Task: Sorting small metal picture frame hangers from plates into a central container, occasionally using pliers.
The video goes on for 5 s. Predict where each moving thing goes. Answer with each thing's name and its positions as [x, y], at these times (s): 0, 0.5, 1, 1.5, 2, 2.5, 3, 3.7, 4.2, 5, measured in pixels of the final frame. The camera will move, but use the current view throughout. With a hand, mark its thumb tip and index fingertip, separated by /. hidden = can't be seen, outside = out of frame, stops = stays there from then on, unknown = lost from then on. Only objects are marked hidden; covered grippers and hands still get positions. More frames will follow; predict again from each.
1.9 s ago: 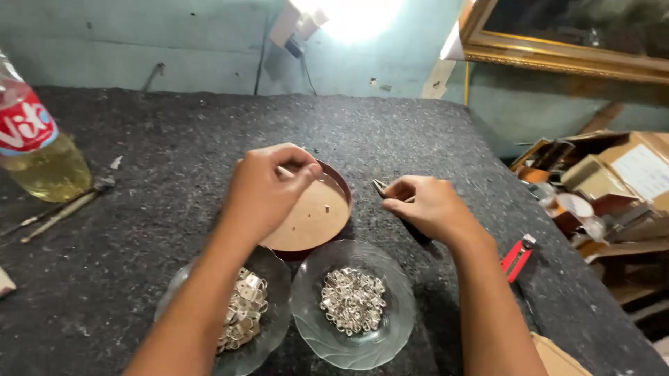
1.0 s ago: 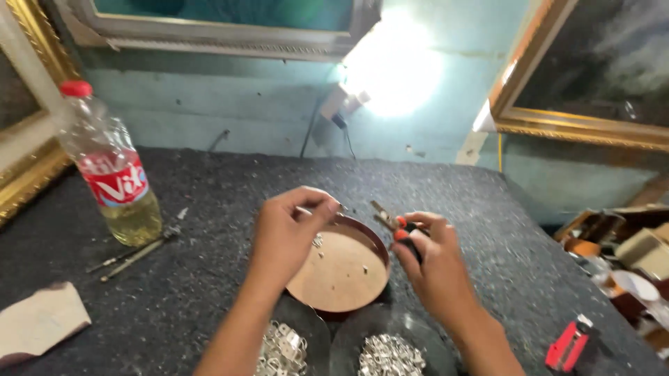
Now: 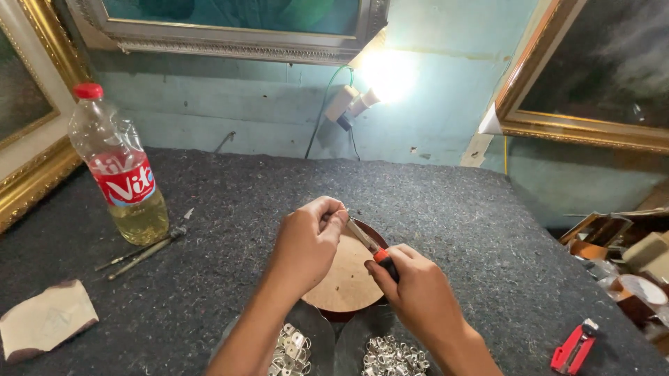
pliers with orange and black handles: [382, 255] [402, 249] [461, 237] [461, 237] [452, 267] [447, 267] [452, 268] [458, 270] stops
small metal D-ring hanger: [347, 214] [345, 213] [355, 219] [384, 247] [409, 322] hidden hidden hidden hidden hidden
left hand: [343, 213]/[348, 226] [337, 206]/[339, 217] [345, 216]/[348, 220] [377, 241]/[377, 237] [406, 318]/[407, 322] [319, 223]/[326, 223] [326, 246]/[332, 246] [318, 246]/[326, 245] [319, 248]/[324, 246] [327, 249]/[326, 244]
right hand: [370, 266]/[382, 271] [393, 261]/[397, 255] [462, 233]/[463, 267] [458, 232]/[458, 260] [450, 273]/[455, 271] [433, 281]/[453, 272] stops

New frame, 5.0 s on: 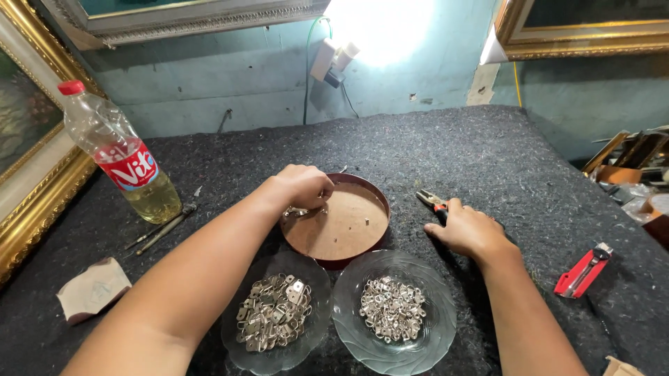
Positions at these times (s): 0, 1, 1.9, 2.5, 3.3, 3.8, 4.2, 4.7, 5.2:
pliers with orange and black handles: [441, 209] hidden [422, 195] stops
small metal D-ring hanger: [323, 204] [373, 188] [371, 177] [363, 172] [365, 172] [370, 175] [367, 178] [369, 174] [362, 179]
left hand: [324, 205]/[322, 201] [366, 195]/[371, 190] [357, 181]/[355, 184] [357, 177]/[353, 177] [352, 175]/[357, 178] [363, 179]/[362, 179] [362, 179]/[365, 172] [359, 183]/[363, 165] [359, 180]/[359, 181]
right hand: [427, 223]/[452, 214] [378, 183]/[377, 196] [381, 168]/[384, 185] [380, 171]/[364, 170] [378, 168]/[369, 177] [375, 173]/[377, 178] [368, 189]/[367, 172] [371, 183]/[374, 178] [360, 186]/[364, 190]

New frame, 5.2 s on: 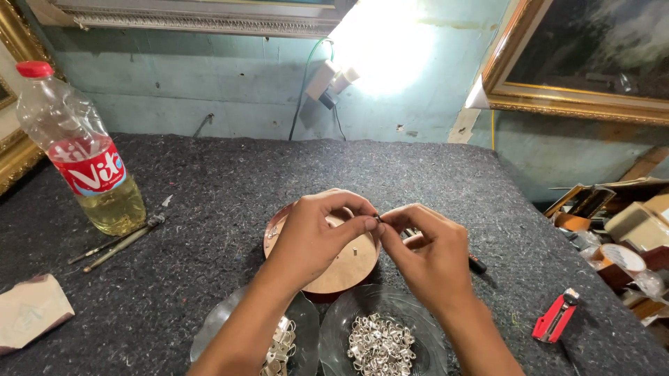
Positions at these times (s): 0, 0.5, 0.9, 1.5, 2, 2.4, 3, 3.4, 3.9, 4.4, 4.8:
pliers with orange and black handles: [419, 235] [419, 235] [426, 244] [443, 219] [462, 214] [411, 207] [369, 224] [371, 227] [365, 235] [400, 231] [426, 247]
small metal D-ring hanger: [377, 218] [377, 222] [355, 211] [346, 204] [337, 196] [328, 203] [327, 210] [326, 212] [323, 216] [324, 212] [373, 267]
left hand: [375, 220]/[374, 221] [373, 222]/[374, 218] [351, 209]/[345, 212] [341, 214]/[342, 197] [333, 202]/[333, 191] [323, 205]/[325, 202] [318, 213]/[319, 216] [318, 216]/[318, 216] [313, 223]/[314, 223] [313, 215]/[314, 226] [361, 263]/[367, 271]
right hand: [375, 226]/[377, 230] [379, 231]/[378, 228] [425, 256]/[432, 251] [441, 227]/[436, 232] [471, 210]/[463, 233] [402, 222]/[412, 226] [365, 245]/[377, 234] [366, 246]/[376, 233] [361, 249]/[367, 235] [394, 251]/[400, 261] [419, 264]/[438, 262]

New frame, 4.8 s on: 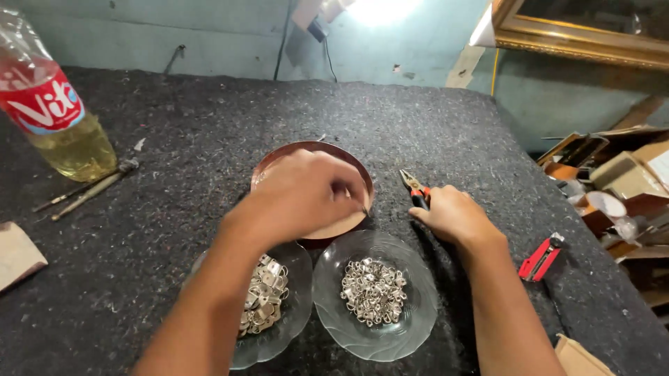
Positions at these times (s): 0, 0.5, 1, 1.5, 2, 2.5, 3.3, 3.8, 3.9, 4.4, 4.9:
small metal D-ring hanger: [367, 212] [390, 271] hidden hidden hidden hidden hidden hidden hidden hidden hidden
small metal D-ring hanger: hidden [281, 184] [281, 184] hidden hidden hidden hidden hidden hidden [376, 168] [361, 157]
left hand: [354, 207]/[361, 216] [384, 269]/[385, 272] [268, 151]/[275, 151] [280, 173]/[285, 171] [287, 165]/[292, 168] [293, 173]/[299, 172] [300, 176]/[300, 175] [301, 181]/[302, 178] [302, 184]/[300, 181] [364, 166]/[368, 163] [363, 162]/[347, 153]
right hand: [412, 211]/[430, 209] [407, 212]/[431, 212] [406, 216]/[431, 206] [403, 215]/[430, 201] [404, 217]/[428, 202] [402, 216]/[428, 202] [399, 216]/[426, 199] [400, 216]/[427, 201] [403, 215]/[430, 201] [383, 162]/[375, 162] [387, 156]/[389, 163]

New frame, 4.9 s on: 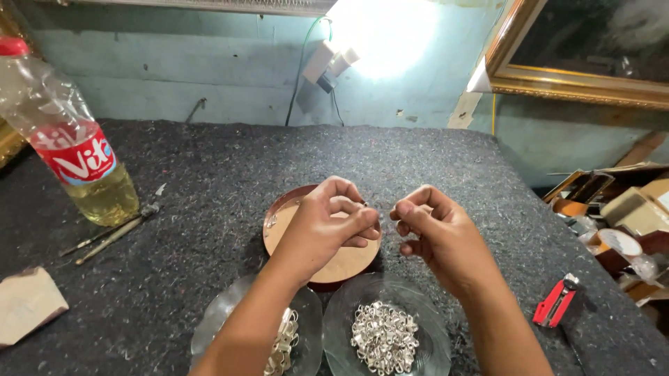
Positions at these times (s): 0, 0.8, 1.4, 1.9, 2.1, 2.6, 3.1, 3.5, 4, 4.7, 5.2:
small metal D-ring hanger: [374, 210] [375, 208] [389, 214] [384, 216] [381, 216] [378, 222] [373, 223] [368, 222] [346, 210] [359, 221] [359, 223]
left hand: [375, 212]/[360, 202] [364, 214]/[365, 198] [377, 218]/[380, 232] [377, 223]/[363, 208] [372, 226]/[354, 209] [369, 227]/[348, 207] [362, 228]/[345, 206] [359, 229]/[346, 204] [338, 207]/[315, 196] [355, 220]/[329, 198] [351, 224]/[340, 202]
right hand: [397, 205]/[400, 211] [393, 206]/[387, 200] [392, 213]/[384, 204] [397, 203]/[400, 192] [392, 211]/[390, 200] [381, 224]/[377, 209] [386, 208]/[378, 223] [372, 220]/[372, 231] [358, 224]/[347, 217] [365, 220]/[356, 221] [365, 225]/[360, 220]

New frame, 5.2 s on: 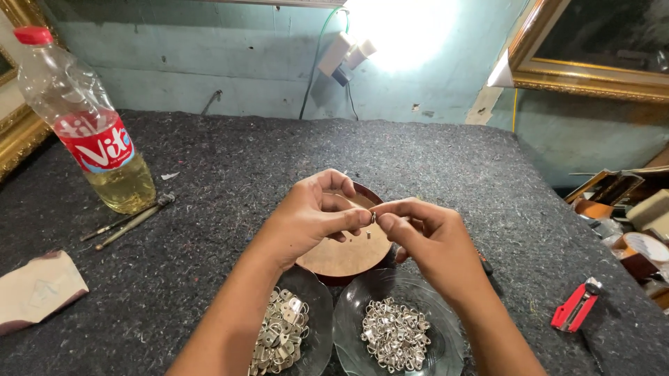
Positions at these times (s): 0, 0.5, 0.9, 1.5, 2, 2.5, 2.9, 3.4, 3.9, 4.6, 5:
pliers with orange and black handles: [484, 263] [484, 263] [484, 263] [484, 263] [484, 263] [484, 263] [484, 263] [484, 263] [484, 263] [444, 231] [437, 231]
small metal D-ring hanger: [373, 217] [376, 222] [375, 225] [383, 224] [391, 217] [391, 222] [395, 224] [386, 223] [391, 223] [377, 215] [367, 214]
left hand: [366, 219]/[354, 196] [371, 225]/[361, 201] [372, 225]/[361, 201] [377, 232]/[367, 205] [392, 235]/[390, 210] [382, 232]/[388, 218] [380, 222]/[389, 224] [376, 220]/[379, 222] [378, 231]/[387, 228] [366, 224]/[365, 220] [361, 213]/[359, 214]
right hand: [380, 220]/[374, 215] [381, 223]/[377, 218] [378, 228]/[376, 221] [386, 230]/[383, 224] [395, 221]/[400, 226] [398, 224]/[403, 229] [401, 226]/[404, 229] [386, 224]/[388, 228] [395, 229]/[394, 231] [436, 233]/[438, 225] [429, 242]/[438, 252]

